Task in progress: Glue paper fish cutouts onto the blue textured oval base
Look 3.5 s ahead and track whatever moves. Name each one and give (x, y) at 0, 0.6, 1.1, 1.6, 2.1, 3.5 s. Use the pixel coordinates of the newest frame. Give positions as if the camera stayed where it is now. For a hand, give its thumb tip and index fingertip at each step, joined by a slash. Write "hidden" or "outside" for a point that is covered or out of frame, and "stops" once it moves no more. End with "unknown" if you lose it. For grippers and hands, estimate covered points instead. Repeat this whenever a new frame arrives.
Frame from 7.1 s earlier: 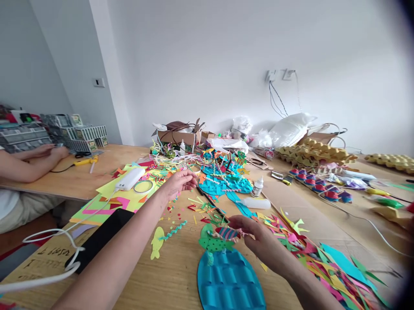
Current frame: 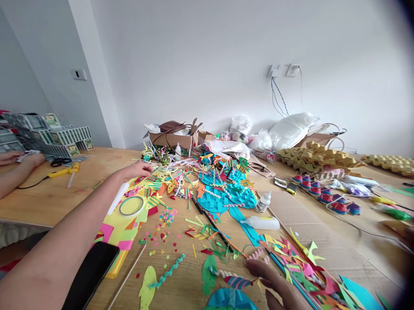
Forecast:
yellow paper fish with red and green stripes: hidden (177, 162) (196, 189) (254, 214) hidden outside
left hand: (155, 174)/(156, 172) (178, 172)/(177, 168) (191, 184)/(189, 180) (250, 233)/(254, 240) outside outside

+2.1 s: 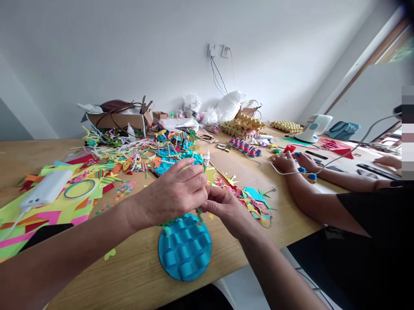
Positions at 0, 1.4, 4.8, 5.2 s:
yellow paper fish with red and green stripes: hidden (213, 202) (139, 231) (197, 274)
translucent white glue squeeze bottle: (205, 172) (205, 172) (222, 196) (225, 205)
left hand: (201, 192)/(199, 194) (195, 263)/(206, 267) (145, 246)/(148, 246) (190, 285)/(198, 285)
right hand: (199, 203)/(199, 205) (202, 218)/(203, 218) (228, 204)/(223, 193) (231, 206)/(229, 200)

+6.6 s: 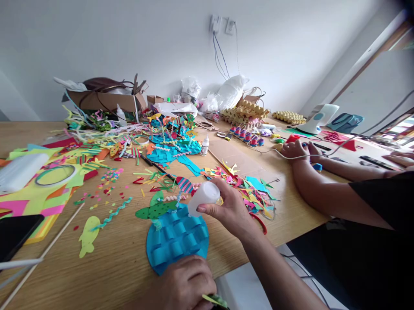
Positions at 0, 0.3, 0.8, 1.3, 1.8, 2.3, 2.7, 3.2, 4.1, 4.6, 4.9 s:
right hand: (195, 207)/(204, 194) (192, 208)/(203, 196) (191, 207)/(199, 197) (189, 206)/(197, 195) (187, 206)/(198, 198) (187, 206)/(197, 199) (191, 204)/(201, 197) stops

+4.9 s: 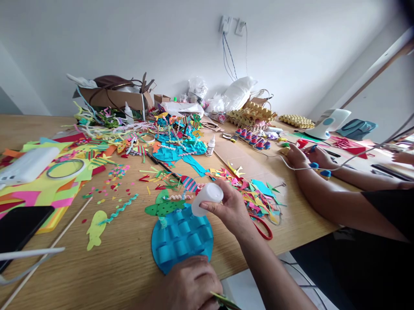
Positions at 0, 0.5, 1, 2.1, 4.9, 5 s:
translucent white glue squeeze bottle: (207, 199) (206, 199) (208, 199) (223, 198) hidden (211, 159)
right hand: (199, 202)/(209, 196) (197, 204)/(206, 197) (202, 202)/(211, 195) (238, 189)/(235, 188) unknown

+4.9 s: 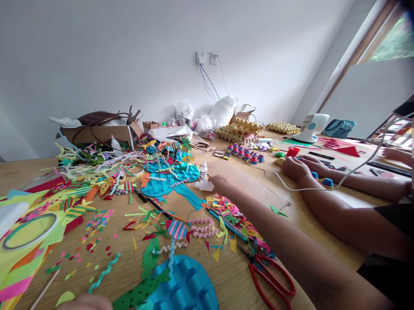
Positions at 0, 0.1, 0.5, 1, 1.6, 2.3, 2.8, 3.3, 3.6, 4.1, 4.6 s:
yellow paper fish with red and green stripes: hidden hidden hidden (148, 253) (208, 247) (196, 252) (194, 255) (193, 253) stops

